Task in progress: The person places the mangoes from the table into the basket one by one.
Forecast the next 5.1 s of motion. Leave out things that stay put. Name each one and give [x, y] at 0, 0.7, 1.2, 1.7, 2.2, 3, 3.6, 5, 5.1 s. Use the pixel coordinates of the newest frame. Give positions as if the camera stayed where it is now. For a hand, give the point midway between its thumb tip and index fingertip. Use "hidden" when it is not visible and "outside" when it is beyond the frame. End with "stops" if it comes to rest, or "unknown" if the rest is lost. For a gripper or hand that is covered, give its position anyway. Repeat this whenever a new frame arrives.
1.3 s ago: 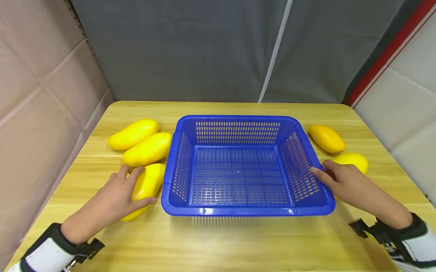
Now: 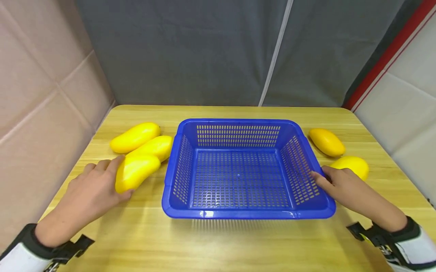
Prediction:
large yellow mango: [134, 173] [145, 148] [168, 131] [186, 129] [204, 132] [217, 136] [222, 142] [218, 148] [218, 148]
left hand: [124, 177] [136, 148] [158, 132] [178, 129] [198, 131] [212, 135] [221, 141] stops

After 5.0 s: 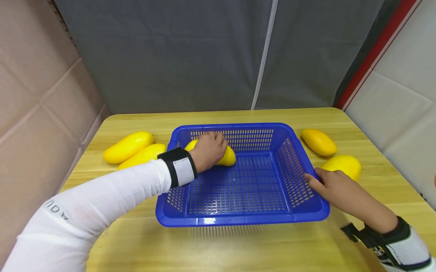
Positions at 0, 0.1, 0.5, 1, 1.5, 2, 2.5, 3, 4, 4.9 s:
left hand: [218, 146] [217, 146] [216, 151] [213, 155] [208, 146] [194, 130] [164, 131] [148, 148] [150, 157] [157, 159]

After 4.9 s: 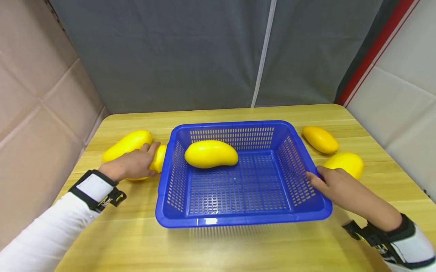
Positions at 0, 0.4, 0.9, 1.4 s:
large yellow mango: [145, 162] [145, 160] [150, 131] [161, 116]
left hand: [157, 160] [157, 157] [153, 130] [165, 115]

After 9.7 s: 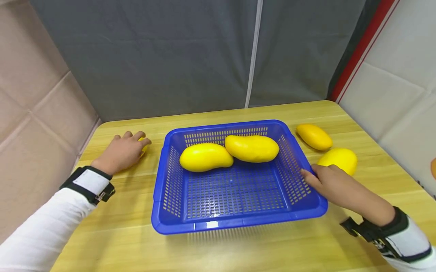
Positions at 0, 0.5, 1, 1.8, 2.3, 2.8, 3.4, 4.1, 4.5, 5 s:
large yellow mango: [129, 152] [126, 154] [122, 156] [123, 157] [127, 158] [133, 156] [128, 144] [145, 121] [178, 129] [208, 150]
left hand: [144, 146] [138, 148] [130, 147] [129, 147] [128, 147] [131, 155] [121, 147] [141, 124] [176, 129] [207, 150]

